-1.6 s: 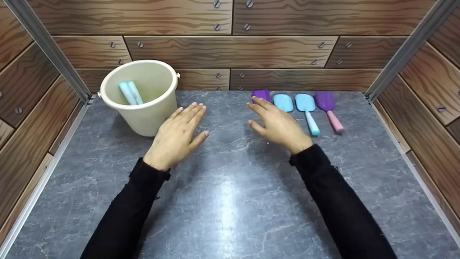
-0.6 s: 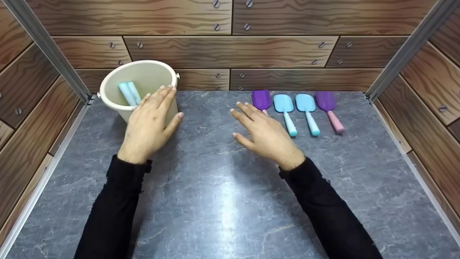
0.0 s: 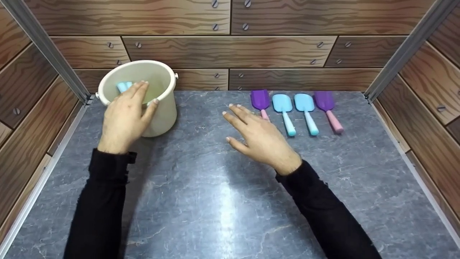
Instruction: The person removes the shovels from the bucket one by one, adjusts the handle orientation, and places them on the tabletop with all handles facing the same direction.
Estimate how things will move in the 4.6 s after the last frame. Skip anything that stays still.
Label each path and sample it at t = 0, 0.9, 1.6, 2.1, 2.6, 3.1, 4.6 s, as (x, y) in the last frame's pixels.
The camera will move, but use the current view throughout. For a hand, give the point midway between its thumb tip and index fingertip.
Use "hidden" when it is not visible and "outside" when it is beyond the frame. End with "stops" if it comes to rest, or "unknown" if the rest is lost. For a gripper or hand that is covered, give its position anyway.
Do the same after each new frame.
left hand: (162, 96) (143, 93) (143, 92) (135, 96) (130, 92) (132, 93) (122, 70)
right hand: (232, 129) (220, 141) (219, 143) (218, 144) (219, 144) (220, 144) (223, 135)

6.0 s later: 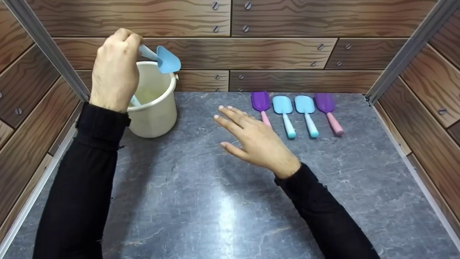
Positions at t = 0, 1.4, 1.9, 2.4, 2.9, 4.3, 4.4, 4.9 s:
light blue pointed shovel: (157, 57) (209, 92) (223, 105) (230, 116) (231, 122) (243, 114) stops
left hand: (149, 54) (203, 98) (215, 112) (226, 123) (232, 128) (233, 125) (233, 125) (233, 131)
right hand: (225, 133) (234, 123) (236, 122) (239, 123) (239, 126) (252, 122) stops

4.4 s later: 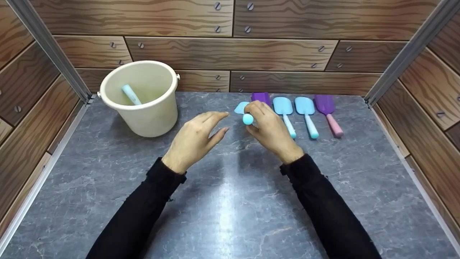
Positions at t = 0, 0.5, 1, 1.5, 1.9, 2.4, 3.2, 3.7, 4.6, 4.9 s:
light blue pointed shovel: (245, 114) (246, 113) (242, 110) (240, 107) (240, 105) (243, 106) stops
left hand: (235, 125) (234, 132) (233, 134) stops
right hand: (254, 123) (256, 122) (253, 117) (249, 114) (247, 111) (247, 120) (243, 119) (241, 118) (231, 124) (227, 127)

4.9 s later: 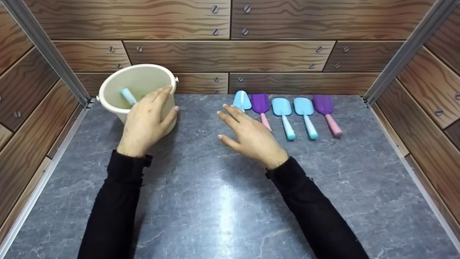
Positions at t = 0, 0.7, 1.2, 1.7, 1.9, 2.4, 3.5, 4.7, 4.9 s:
green shovel with wooden handle: hidden hidden hidden hidden hidden hidden (137, 96) (135, 78) (136, 75)
left hand: (183, 102) (161, 96) (157, 102) (151, 114) (153, 114) (155, 113) (143, 90) (139, 66) (140, 65)
right hand: (226, 128) (218, 133) (214, 137) (212, 139) unknown

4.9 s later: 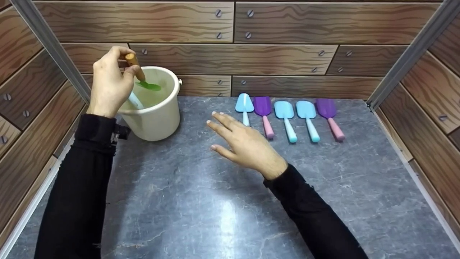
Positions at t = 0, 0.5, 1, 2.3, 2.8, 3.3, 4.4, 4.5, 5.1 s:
green shovel with wooden handle: (141, 77) (149, 73) (165, 79) (201, 112) (214, 124) (217, 126) (226, 106) stops
left hand: (145, 67) (154, 70) (170, 82) (206, 122) (218, 133) (221, 135) (217, 126) (218, 128) (221, 133)
right hand: (217, 138) (218, 136) (220, 133) (224, 127) (224, 132) (225, 132) (235, 110) stops

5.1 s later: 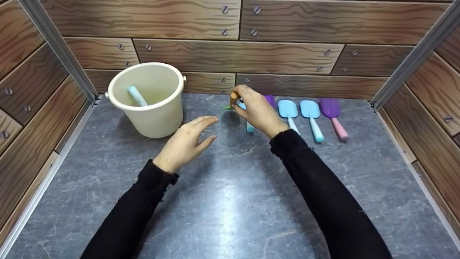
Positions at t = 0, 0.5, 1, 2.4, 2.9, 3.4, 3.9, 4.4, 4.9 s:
left hand: (225, 132) (225, 135) (225, 137) (219, 131) (208, 121) (199, 114) (187, 107) (173, 99) (170, 100)
right hand: (239, 106) (237, 112) (236, 118) (231, 119) (234, 119) (232, 124) unknown

